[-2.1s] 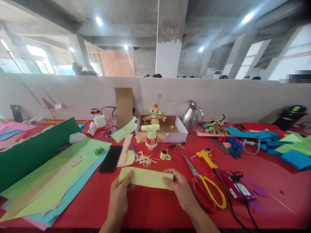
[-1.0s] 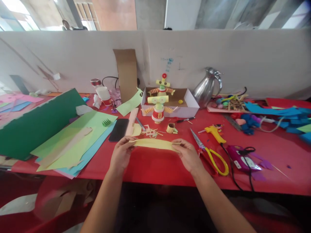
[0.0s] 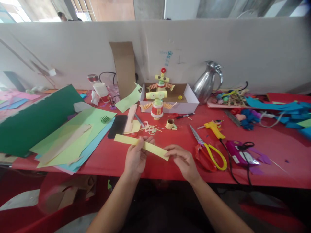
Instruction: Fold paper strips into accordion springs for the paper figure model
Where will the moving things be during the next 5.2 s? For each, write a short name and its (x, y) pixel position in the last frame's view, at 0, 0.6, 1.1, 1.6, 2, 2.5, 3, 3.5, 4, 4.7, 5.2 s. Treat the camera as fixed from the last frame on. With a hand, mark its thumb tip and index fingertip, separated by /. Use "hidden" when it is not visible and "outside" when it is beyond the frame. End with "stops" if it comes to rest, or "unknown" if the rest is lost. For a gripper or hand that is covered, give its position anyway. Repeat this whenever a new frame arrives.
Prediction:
yellow paper strip: (143, 144) (145, 145) (155, 151) (152, 153) (153, 152) (153, 153) (153, 153) (152, 153) (152, 152) (155, 152) (156, 153)
left hand: (144, 136)/(147, 137) (144, 138)/(144, 138) (143, 153)/(142, 146) (152, 160)/(157, 158) (146, 155)/(146, 157) (142, 155)/(140, 157) (136, 156)/(140, 157) (149, 169)/(155, 156) (153, 172)/(154, 156) (158, 157)/(159, 158) (151, 153)/(157, 148)
right hand: (170, 155)/(164, 153) (164, 150)/(161, 147) (168, 148)/(168, 147) (165, 160)/(162, 159) (167, 155)/(166, 157) (166, 154)/(170, 155) (171, 154)/(172, 154) (173, 155)/(171, 157) (162, 170)/(160, 157) (169, 166)/(166, 157) (167, 154)/(164, 148)

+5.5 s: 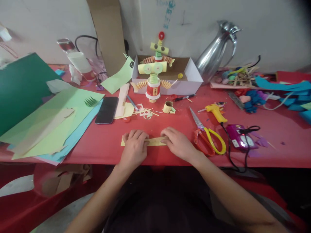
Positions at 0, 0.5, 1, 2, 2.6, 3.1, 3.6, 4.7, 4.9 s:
left hand: (145, 141)/(148, 141) (142, 144)/(149, 141) (137, 145)/(145, 140) (129, 152)/(138, 139) (120, 154)/(131, 142) (157, 148)/(158, 147) (155, 146)/(155, 144) (146, 139)/(143, 139) (145, 141)/(144, 142)
right hand: (163, 139)/(162, 138) (167, 141)/(162, 139) (171, 143)/(164, 139) (173, 153)/(169, 141) (171, 150)/(168, 142) (169, 147)/(167, 143) (170, 144)/(168, 143) (168, 139)/(171, 140) (169, 141)/(169, 140)

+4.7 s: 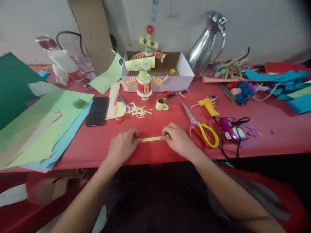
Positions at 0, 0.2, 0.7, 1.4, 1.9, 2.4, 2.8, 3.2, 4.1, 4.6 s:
yellow paper strip: (147, 139) (147, 141) (144, 137) (143, 132) (141, 133) (141, 132) (142, 133) (142, 132) (148, 130) (139, 132)
left hand: (140, 139)/(137, 138) (139, 141)/(138, 142) (136, 141)/(141, 139) (128, 143)/(135, 137) (123, 145)/(129, 139) (133, 147)/(136, 143) (141, 147)/(140, 134) (126, 152)/(118, 139) (145, 134)/(153, 130) (120, 133)/(121, 134)
right hand: (162, 137)/(165, 138) (163, 139)/(163, 138) (163, 134)/(159, 135) (164, 132)/(160, 131) (164, 132)/(160, 130) (156, 141)/(150, 129) (154, 141)/(152, 130) (160, 139)/(159, 128) (162, 136)/(160, 126) (161, 132)/(158, 130)

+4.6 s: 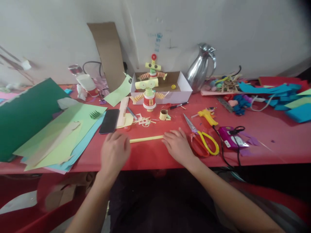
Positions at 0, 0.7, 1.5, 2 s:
yellow paper strip: (145, 139) (153, 144) (155, 136) (150, 132)
left hand: (129, 139)/(130, 140) (161, 143)/(160, 146) (145, 145)/(144, 149) (131, 137)/(134, 137)
right hand: (164, 139)/(162, 137) (167, 126)/(168, 127) (168, 123)/(169, 126) (166, 126)/(168, 130)

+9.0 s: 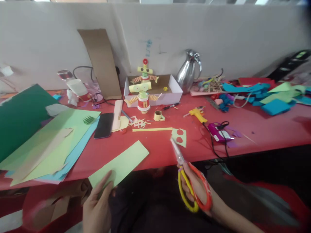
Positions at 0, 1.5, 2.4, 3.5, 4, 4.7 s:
light green paper strip: (120, 167) (155, 145) (157, 143) (157, 145) stops
scissors with red and yellow handles: (187, 173) (189, 126) stops
left hand: (115, 182)/(109, 174) (148, 158)/(150, 160) (147, 149)/(146, 151) (142, 147)/(137, 149) (143, 148)/(137, 150) (139, 148)/(137, 148)
right hand: (182, 163)/(178, 174) (169, 154)/(165, 152) (172, 145)/(171, 147) (175, 145)/(176, 147) (173, 148)/(175, 151) (172, 148)/(177, 151)

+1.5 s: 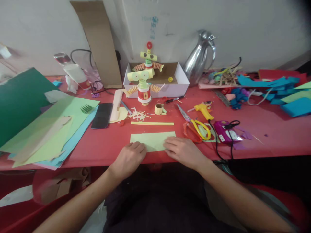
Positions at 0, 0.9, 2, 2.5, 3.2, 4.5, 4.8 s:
left hand: (144, 153)/(146, 156) (143, 144)/(143, 146) (139, 141)/(134, 143) (140, 142)/(134, 144) (135, 143)/(134, 142) (141, 147)/(147, 142) (141, 149)/(149, 141)
right hand: (167, 151)/(163, 149) (171, 143)/(170, 144) (174, 142)/(175, 145) (172, 146)/(174, 149) (171, 145)/(176, 149) (175, 143)/(167, 141) (175, 144)/(167, 142)

